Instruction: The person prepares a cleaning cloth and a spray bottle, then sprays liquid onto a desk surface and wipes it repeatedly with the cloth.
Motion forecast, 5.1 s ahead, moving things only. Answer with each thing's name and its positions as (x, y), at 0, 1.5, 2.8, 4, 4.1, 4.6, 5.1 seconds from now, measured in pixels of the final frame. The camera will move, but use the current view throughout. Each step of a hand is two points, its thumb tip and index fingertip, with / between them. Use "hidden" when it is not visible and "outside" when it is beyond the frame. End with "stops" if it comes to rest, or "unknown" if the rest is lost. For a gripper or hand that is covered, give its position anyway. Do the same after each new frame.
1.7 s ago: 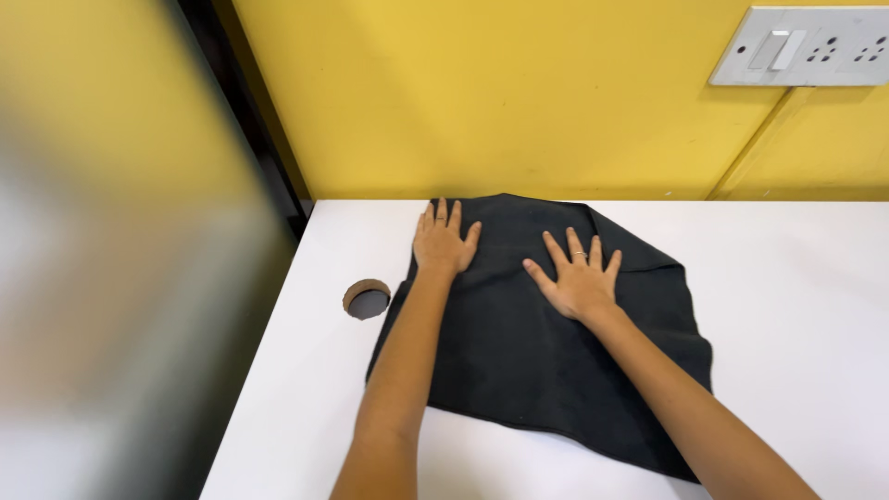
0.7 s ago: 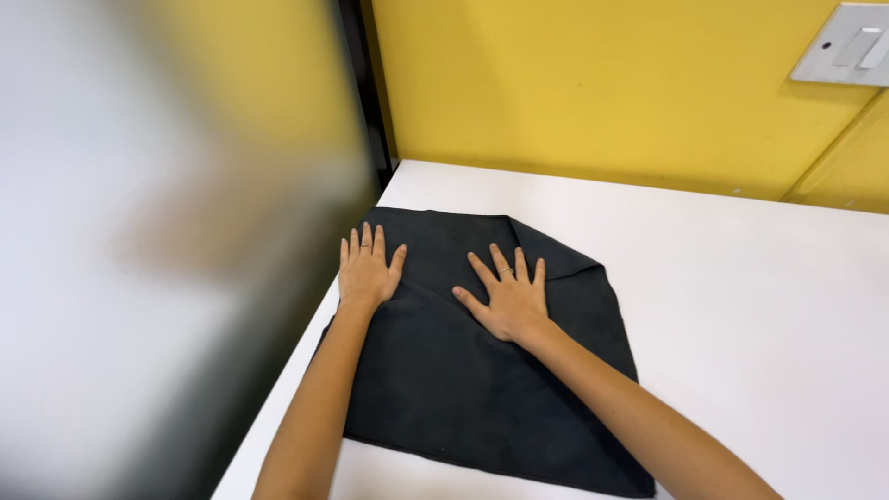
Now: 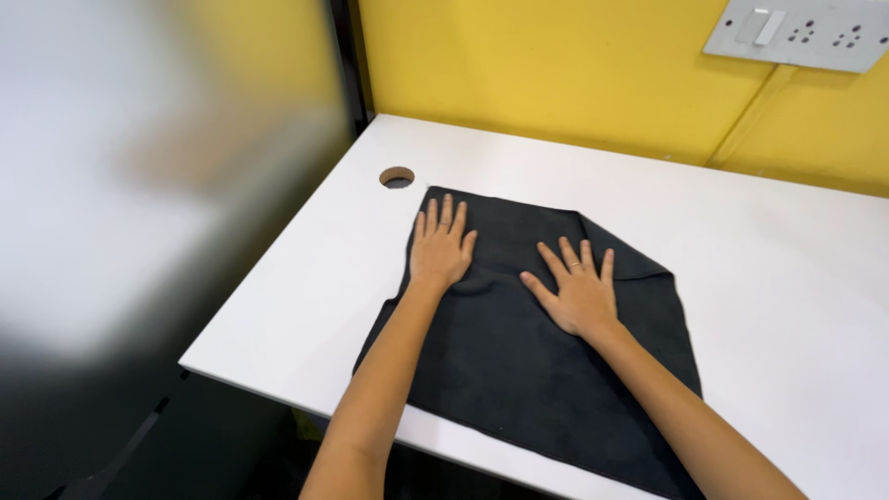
dark grey cleaning cloth: (525, 333) (399, 371) outside (861, 478) (865, 478) outside outside
clear spray bottle with blue nozzle: hidden hidden outside outside outside (713, 194) (641, 210)
left hand: (473, 232)/(459, 201) (307, 328)/(285, 295) (802, 412)/(749, 356) (783, 352)/(743, 303) stops
right hand: (525, 279)/(543, 242) (359, 383)/(376, 327) outside/(888, 421) outside outside (669, 243)/(741, 176) (613, 261)/(668, 192)

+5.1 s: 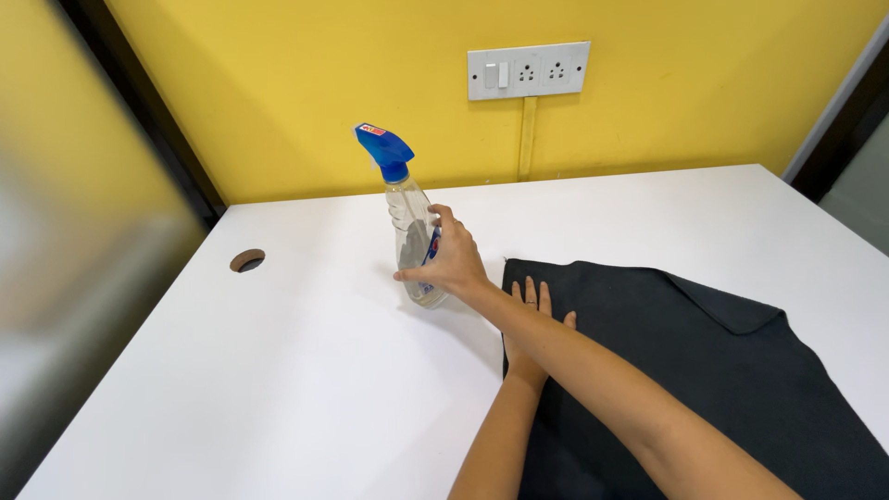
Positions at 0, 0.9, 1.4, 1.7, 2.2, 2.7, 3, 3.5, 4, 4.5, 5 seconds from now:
dark grey cleaning cloth: (681, 382) (665, 406) (763, 415) (843, 412) (841, 395) (776, 300) (765, 262) (754, 232) (706, 240) (613, 282) (658, 349)
clear spray bottle with blue nozzle: (413, 231) (420, 256) stops
left hand: (571, 315)/(537, 284) (595, 347)/(582, 302) (713, 374)/(684, 329) (818, 395)/(772, 343) (795, 344)/(746, 298) (751, 249)/(710, 218) (749, 215)/(712, 188) (733, 189)/(699, 167) (658, 199)/(629, 175) (557, 243)/(531, 216) (596, 311)/(561, 276)
right hand: (395, 281)/(431, 210) (583, 362)/(596, 319) (758, 401)/(782, 348) outside (849, 355)/(855, 309) (796, 261)/(804, 227) (792, 222)/(802, 194) (765, 191)/(777, 167) (695, 196)/(708, 172) (605, 239)/(608, 209) (658, 315)/(642, 271)

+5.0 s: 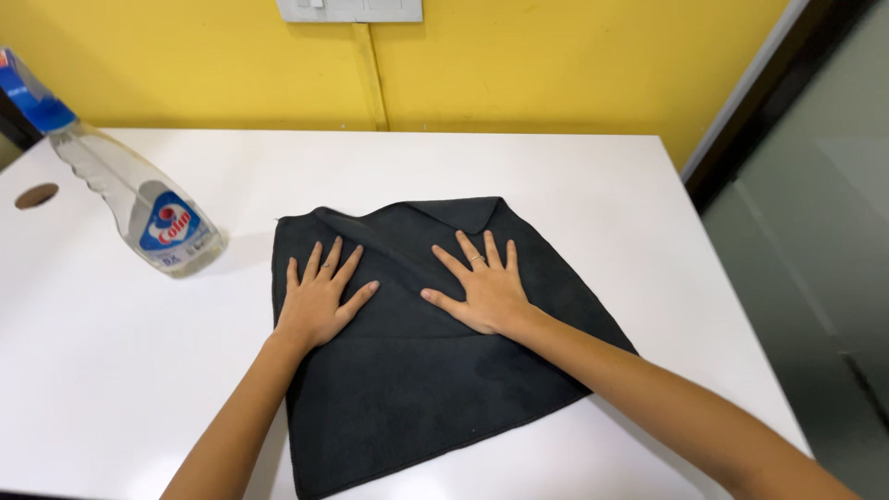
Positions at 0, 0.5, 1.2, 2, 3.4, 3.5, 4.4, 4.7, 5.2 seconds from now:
dark grey cleaning cloth: (433, 333) (552, 366) (610, 420) (281, 383) (263, 375) (263, 375) (235, 344) (237, 302) (243, 225)
clear spray bottle with blue nozzle: (136, 199) (136, 199) (136, 199) (136, 199) (493, 169) (521, 175) (490, 194) stops
left hand: (374, 290)/(355, 248) (484, 308)/(461, 260) (544, 394)/(532, 329) (211, 343)/(219, 294) (188, 320)/(182, 279) (186, 320)/(182, 279) (183, 292)/(181, 255) (183, 253)/(185, 220) (200, 181)/(203, 157)
right hand: (425, 300)/(437, 249) (540, 319)/(565, 265) (651, 405)/(728, 377) (262, 373)/(333, 321) (457, 191)/(532, 154) (482, 194)/(563, 159) (211, 330)/(251, 268) (223, 278)/(260, 226) (230, 197)/(264, 162)

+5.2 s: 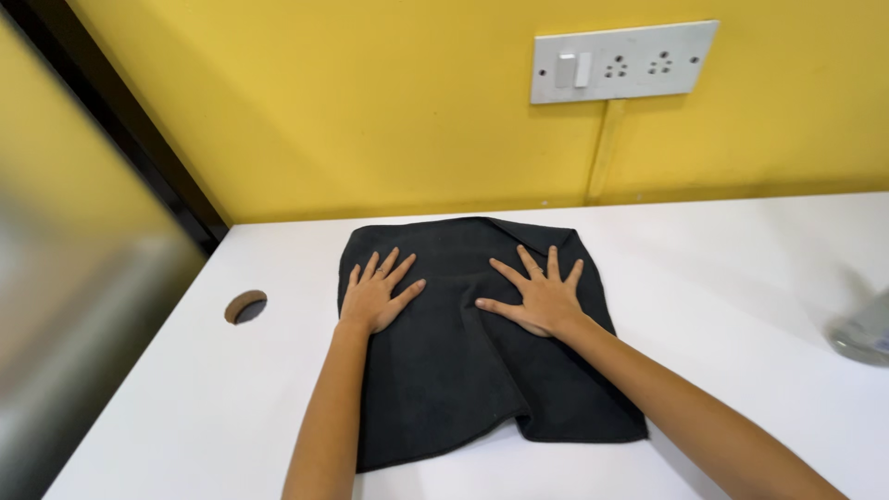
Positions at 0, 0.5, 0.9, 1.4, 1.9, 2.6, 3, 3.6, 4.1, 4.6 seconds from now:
dark grey cleaning cloth: (479, 336) (458, 298) (361, 303) (299, 305) (251, 413) outside outside outside outside outside
left hand: (424, 286)/(411, 255) (405, 257)/(397, 230) (310, 253)/(306, 229) (239, 271)/(231, 245) (182, 377)/(175, 339) outside outside outside outside outside
right hand: (482, 309)/(495, 260) (452, 274)/(470, 231) (346, 278)/(374, 235) (281, 287)/(305, 245) (240, 377)/(268, 320) outside outside outside outside outside/(398, 493)

